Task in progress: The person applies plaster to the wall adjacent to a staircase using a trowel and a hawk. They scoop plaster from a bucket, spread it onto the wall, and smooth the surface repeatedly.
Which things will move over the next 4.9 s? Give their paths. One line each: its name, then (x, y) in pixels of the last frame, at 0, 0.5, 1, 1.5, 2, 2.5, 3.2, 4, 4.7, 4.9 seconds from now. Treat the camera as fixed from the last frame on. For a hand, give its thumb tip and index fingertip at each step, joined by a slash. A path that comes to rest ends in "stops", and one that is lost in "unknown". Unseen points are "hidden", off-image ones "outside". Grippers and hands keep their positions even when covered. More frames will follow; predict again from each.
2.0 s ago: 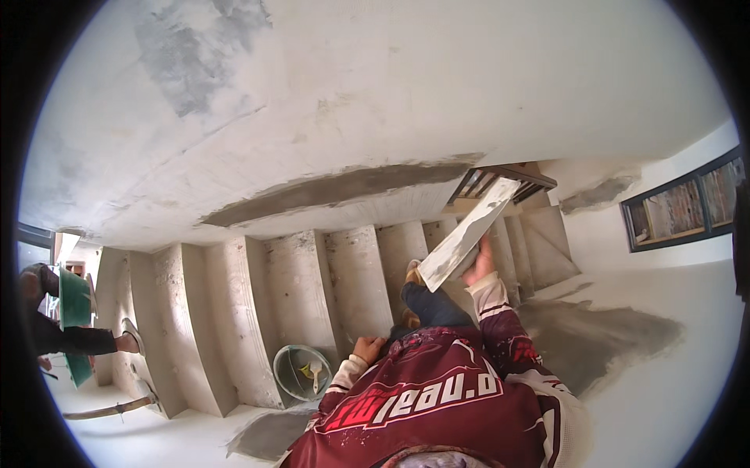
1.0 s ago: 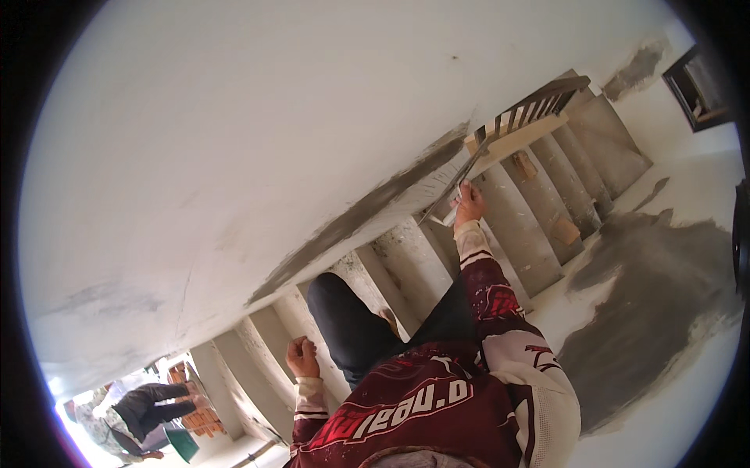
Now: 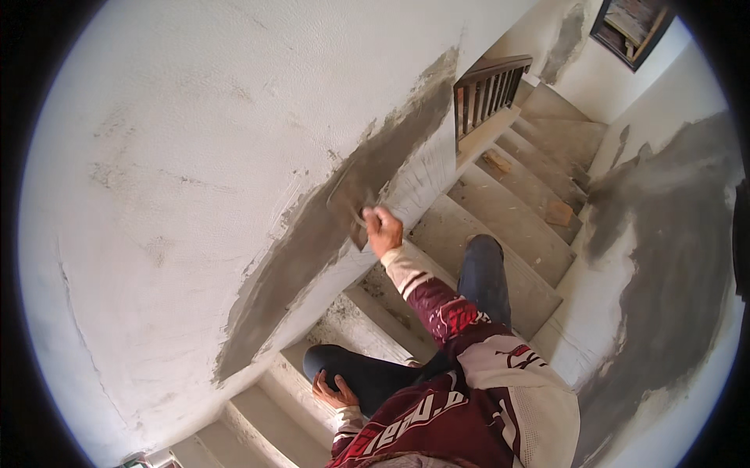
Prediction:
rectangular steel finishing trowel: (354, 208) (446, 113) (361, 207) (376, 221) (428, 133) (297, 291) (456, 110) (461, 99) (421, 145) (393, 173)
left hand: (339, 378)/(325, 374) (334, 375)/(324, 371) (334, 371)/(325, 367) (338, 360)/(331, 356) (337, 367)/(329, 363) (336, 363)/(329, 360) (336, 366)/(328, 363) stops
right hand: (366, 209)/(372, 214) (450, 110)/(447, 121) (370, 202)/(378, 210) (381, 218)/(378, 223) (428, 131)/(427, 139) (311, 292)/(308, 289) (462, 104)/(457, 111) (465, 96)/(460, 103) (424, 143)/(427, 152) (397, 174)/(403, 184)

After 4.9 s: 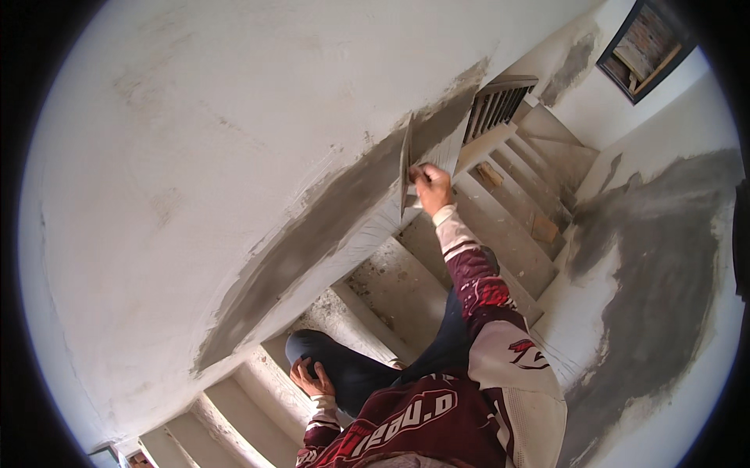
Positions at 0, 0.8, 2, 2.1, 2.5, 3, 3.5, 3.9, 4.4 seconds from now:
rectangular steel finishing trowel: (408, 167) (465, 150) (373, 204) (350, 222) (278, 329) (387, 289) (366, 305) (364, 329) (371, 328)
left hand: (318, 364)/(308, 359) (323, 359)/(316, 354) (320, 360)/(313, 356) (320, 360)/(313, 356) (321, 358)/(313, 354) (342, 355)/(336, 350) (343, 348)/(357, 339) (359, 347)/(386, 343) (366, 336)/(385, 316)
right hand: (412, 170)/(415, 180) (468, 151)/(463, 155) (374, 203)/(385, 216) (356, 221)/(366, 233) (291, 316)/(289, 316) (398, 278)/(380, 278) (379, 294)/(360, 295) (374, 311)/(363, 324) (371, 309)/(376, 326)

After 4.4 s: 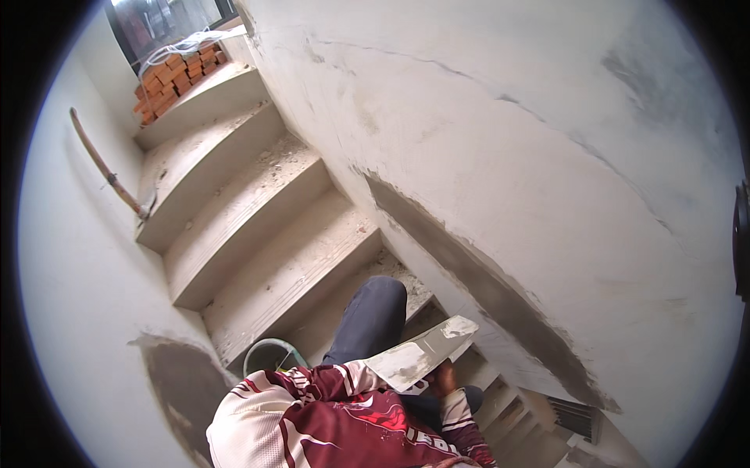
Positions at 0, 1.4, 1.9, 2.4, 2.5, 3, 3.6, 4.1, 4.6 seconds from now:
rectangular steel finishing trowel: (422, 353) outside outside outside outside outside outside outside outside
left hand: (417, 351)/(434, 365) outside outside outside outside outside outside outside outside
right hand: (439, 352)/(421, 356) (381, 403)/(382, 402) (428, 398)/(430, 395) (282, 375)/(282, 365) (283, 382)/(284, 375) (366, 445)/(364, 435) (369, 438)/(379, 429) (365, 434)/(364, 423) (366, 437)/(367, 432)

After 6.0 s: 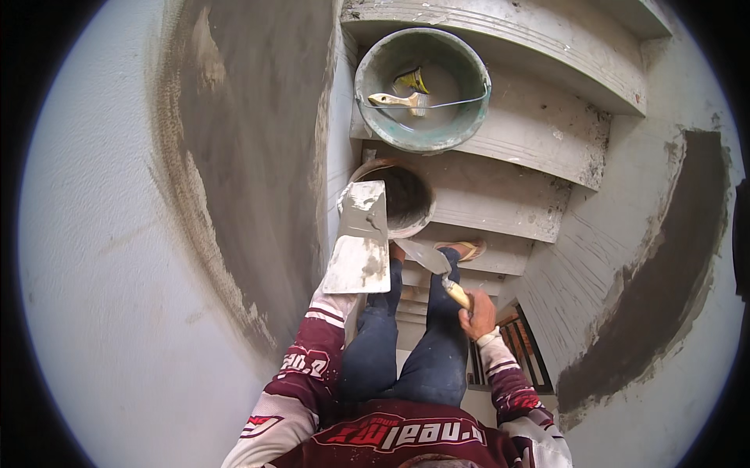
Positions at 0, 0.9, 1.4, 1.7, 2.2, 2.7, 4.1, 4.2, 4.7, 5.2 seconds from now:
rectangular steel finishing trowel: (360, 238) (351, 272) (361, 254) (358, 248) (388, 248) (527, 225) (653, 253) (641, 275) (658, 209) (616, 342)
small pointed trowel with wooden handle: (443, 276) (405, 221) (423, 267) (433, 283) (418, 246) (406, 216) stops
left hand: (374, 260)/(375, 242) (350, 284)/(351, 269) (357, 257)/(360, 242) (350, 258)/(353, 242) (358, 284)/(363, 268) (519, 245)/(527, 236) (645, 253)/(639, 242) (635, 277)/(629, 266) (651, 203)/(643, 205) (615, 324)/(607, 321)
right hand: (465, 308)/(466, 288) (414, 230)/(421, 224) (435, 296)/(445, 279) (442, 312)/(452, 299) (390, 223)/(391, 228) (524, 314)/(525, 309) unknown

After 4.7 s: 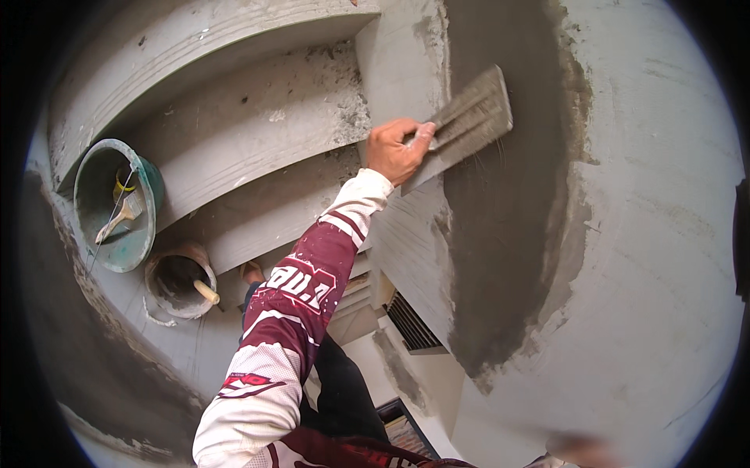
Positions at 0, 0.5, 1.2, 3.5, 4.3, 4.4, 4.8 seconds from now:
rectangular steel finishing trowel: (454, 129) (472, 314) (484, 14) (488, 209) (435, 148) (425, 73) outside
left hand: (431, 130)/(424, 136) (460, 294)/(448, 294) (452, 4)/(436, 12) (464, 197)/(450, 202) (420, 156)/(403, 172) (409, 67)/(396, 89) outside

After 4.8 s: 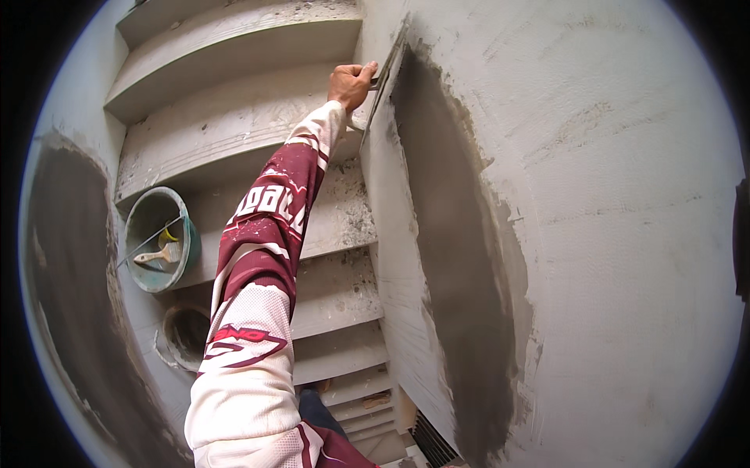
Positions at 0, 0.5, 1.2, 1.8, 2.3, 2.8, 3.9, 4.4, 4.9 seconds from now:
rectangular steel finishing trowel: (384, 80) (396, 97) (427, 136) (478, 222) (473, 290) (369, 110) (331, 59) (364, 96) (426, 184)
left hand: (377, 64)/(372, 77) (383, 89)/(377, 102) (404, 133)/(398, 149) (452, 215)/(444, 230) (454, 280)/(450, 294) (349, 115)/(352, 132) (318, 58)/(317, 70) (348, 93)/(346, 106) (404, 176)/(401, 189)
right hand: (604, 451)/(642, 467) (640, 413)/(683, 422) unknown

